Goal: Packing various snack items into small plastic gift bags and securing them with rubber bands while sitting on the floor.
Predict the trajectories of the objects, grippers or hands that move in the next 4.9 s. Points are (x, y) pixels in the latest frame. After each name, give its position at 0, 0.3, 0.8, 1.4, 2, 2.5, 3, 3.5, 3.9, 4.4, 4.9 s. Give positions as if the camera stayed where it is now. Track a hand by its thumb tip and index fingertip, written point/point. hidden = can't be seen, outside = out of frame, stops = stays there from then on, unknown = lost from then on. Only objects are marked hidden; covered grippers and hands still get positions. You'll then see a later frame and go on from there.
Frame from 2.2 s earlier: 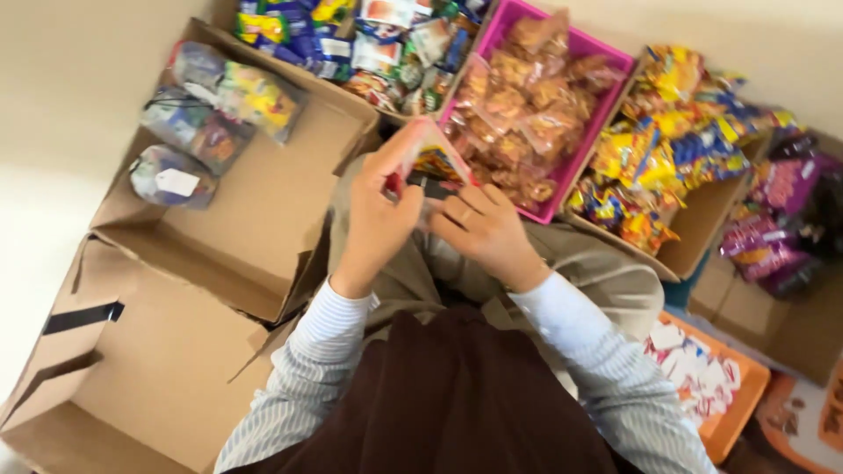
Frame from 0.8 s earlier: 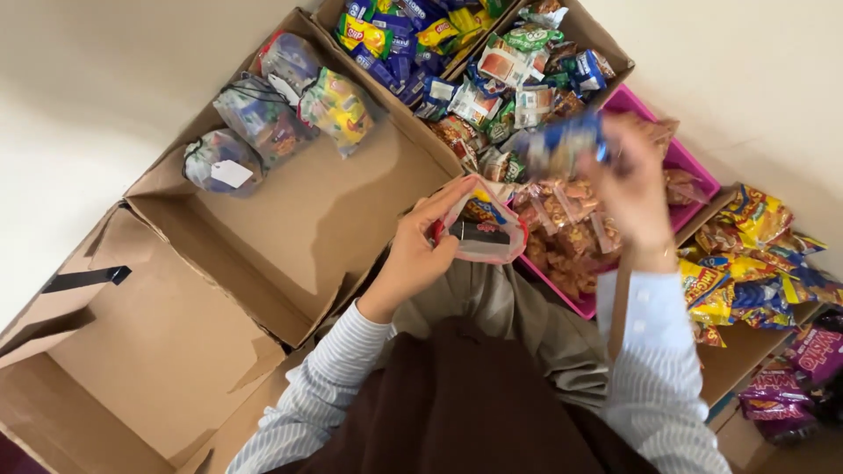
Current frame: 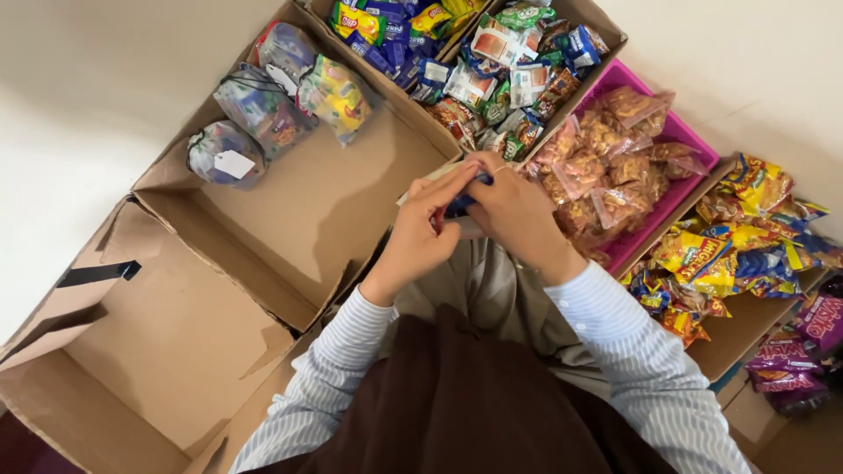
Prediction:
translucent gift bag with red drawstring: (458, 211) (455, 214) (469, 220) (477, 219) (446, 153) (447, 148) (471, 172) (546, 260) (685, 417) outside outside
blue snack packet: (461, 201) (456, 203) (461, 208) (466, 212) (445, 151) (448, 148) (473, 171) (548, 270) (677, 413) outside outside
yellow and green snack packet: hidden hidden hidden hidden (474, 3) outside (542, 163) (562, 248) (708, 406) outside (708, 466)
left hand: (448, 229)/(476, 168) (438, 228)/(469, 172) (435, 230)/(471, 182) (431, 229)/(467, 182) (413, 174)/(444, 117) (419, 175)/(449, 118) (447, 186)/(480, 124) (517, 274)/(575, 228) (637, 395)/(734, 392) (682, 467)/outside (678, 451)/outside
right hand: (471, 201)/(467, 187) (462, 210)/(462, 187) (481, 219)/(473, 196) (514, 212)/(491, 198) (489, 21)/(486, 13) (493, 20)/(499, 18) (525, 154)/(530, 137) (588, 257)/(585, 237) (731, 434)/(733, 409) outside outside

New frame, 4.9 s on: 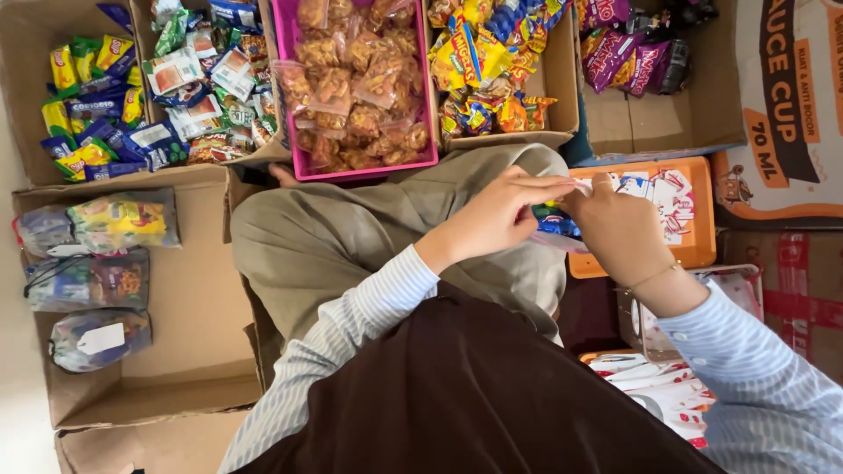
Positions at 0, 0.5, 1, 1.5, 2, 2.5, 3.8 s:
translucent gift bag with red drawstring: (558, 221) (558, 212) (561, 210) (572, 203) (566, 201) (596, 213) (603, 205)
blue snack packet: (558, 225) (547, 205) (559, 204) hidden hidden hidden hidden
yellow and green snack packet: (551, 207) (564, 196) (566, 193) hidden hidden hidden hidden
left hand: (525, 220)/(576, 186) (512, 196)/(555, 172) (518, 194)/(500, 191) (477, 179)/(483, 177) (442, 175)/(451, 171) (581, 225)/(600, 158) (603, 199)/(612, 191)
right hand: (589, 202)/(583, 203) (618, 220)/(622, 191) (671, 207)/(677, 240) (747, 199)/(738, 237) (763, 208)/(750, 243) (789, 188)/(757, 234) (616, 232)/(622, 236)

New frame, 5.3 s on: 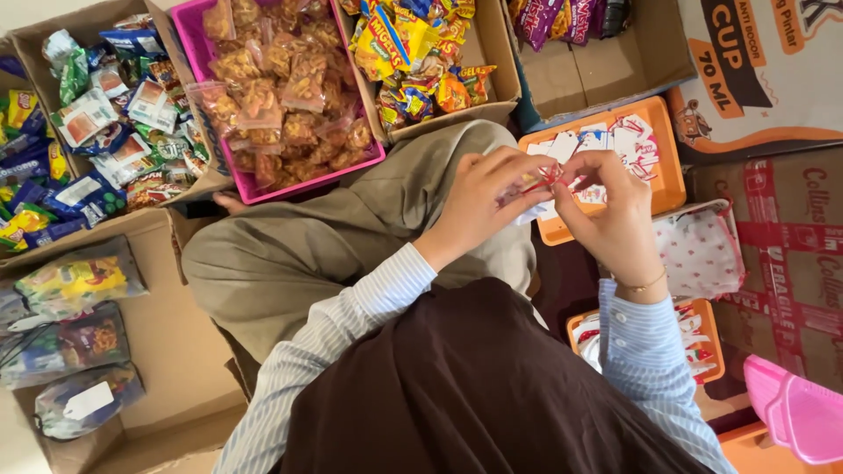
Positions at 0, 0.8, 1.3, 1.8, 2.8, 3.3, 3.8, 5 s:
translucent gift bag with red drawstring: (529, 195) (520, 194) (514, 202) (494, 203) (481, 220) (486, 209) (492, 211) (498, 205)
left hand: (552, 199)/(555, 162) (535, 206)/(537, 195) (523, 216)/(520, 175) (476, 207)/(472, 192) (504, 190)/(482, 193) (489, 206)/(482, 183) (486, 211)/(473, 203) (492, 206)/(482, 206)
right hand: (556, 181)/(563, 168) (611, 206)/(609, 229) (587, 173)/(561, 176) (543, 172)/(541, 135) (503, 199)/(481, 204) (498, 179)/(484, 202) (496, 164)/(487, 165) (515, 207)/(505, 182)

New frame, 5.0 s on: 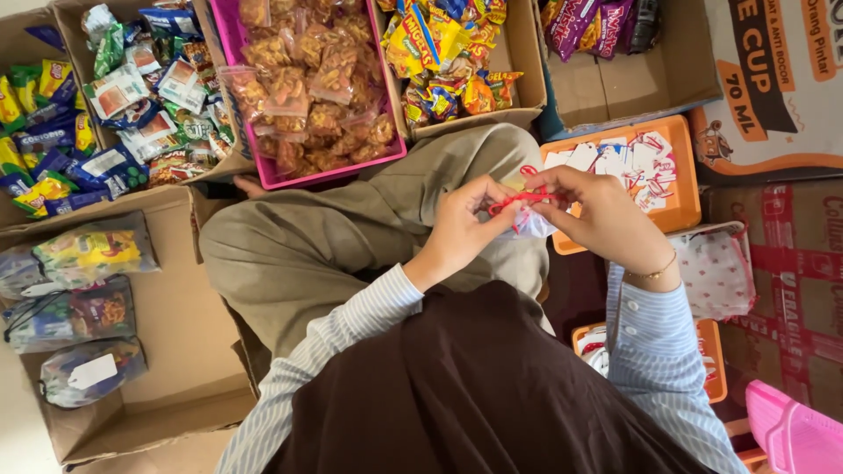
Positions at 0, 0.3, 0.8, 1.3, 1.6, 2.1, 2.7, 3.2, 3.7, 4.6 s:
translucent gift bag with red drawstring: (524, 208) (521, 206) (526, 208) (524, 207) (524, 207) (523, 206) (523, 207) (521, 203) (501, 204) (118, 260)
white gift tag: hidden hidden hidden hidden hidden (559, 168) (562, 173) (556, 171) (517, 171) hidden
left hand: (517, 208)/(508, 207) (518, 205)/(507, 204) (521, 203)/(509, 204) (519, 206)/(509, 202) (520, 207)/(509, 204) (510, 206)/(501, 205) (451, 214)/(444, 218) (494, 228)/(477, 191) (504, 230)/(491, 175) (114, 263)/(71, 263)
right hand: (541, 211)/(533, 185) (536, 197)/(528, 192) (541, 203)/(520, 182) (540, 180)/(535, 178) (563, 163)/(557, 158) (633, 151)/(638, 137) (641, 153)/(647, 151) (541, 230)/(574, 146) (491, 234)/(525, 145) (415, 241)/(408, 161)

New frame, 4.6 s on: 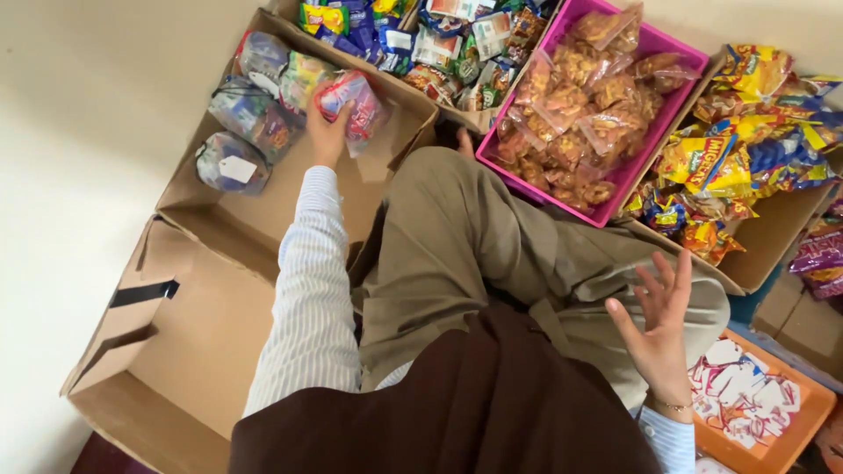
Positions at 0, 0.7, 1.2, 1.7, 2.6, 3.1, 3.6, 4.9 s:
translucent gift bag with red drawstring: (353, 108) (347, 104) (344, 107) (348, 107) (371, 98) stops
left hand: (350, 108)/(330, 84) (367, 127)/(314, 106) (367, 131)/(315, 119) (372, 135)/(319, 123) (440, 175)/(435, 173) (544, 244)/(544, 240) (536, 238)/(541, 233) (544, 242)/(548, 238)
right hand: (612, 308)/(684, 252) (590, 293)/(647, 230) (540, 298)/(572, 225) (538, 295)/(568, 224) (563, 304)/(604, 240) (770, 459)/(774, 455) outside outside

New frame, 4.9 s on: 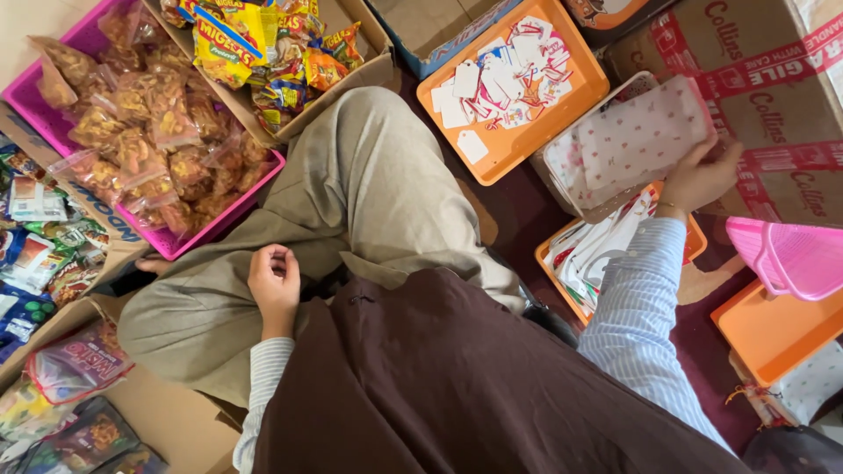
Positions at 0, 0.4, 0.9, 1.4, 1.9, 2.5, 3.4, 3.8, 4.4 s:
white patterned drawstring gift bag: (639, 138) (642, 137) (399, 128) (360, 123) (363, 141) (344, 140) (372, 188) (368, 194) (365, 188)
left hand: (291, 256)/(286, 252) (291, 250)/(286, 247) (436, 185)/(432, 161) (394, 193)/(406, 188) (328, 175)/(328, 166) (353, 173)/(362, 179) (334, 183)/(353, 144) (345, 198)/(348, 150) (346, 190)/(349, 142)
right hand: (714, 136)/(711, 140) (722, 130)/(717, 140) (450, 197)/(457, 203) (415, 178)/(420, 175) (418, 182)/(425, 115) (412, 171)/(401, 176) (410, 175)/(411, 156) outside outside

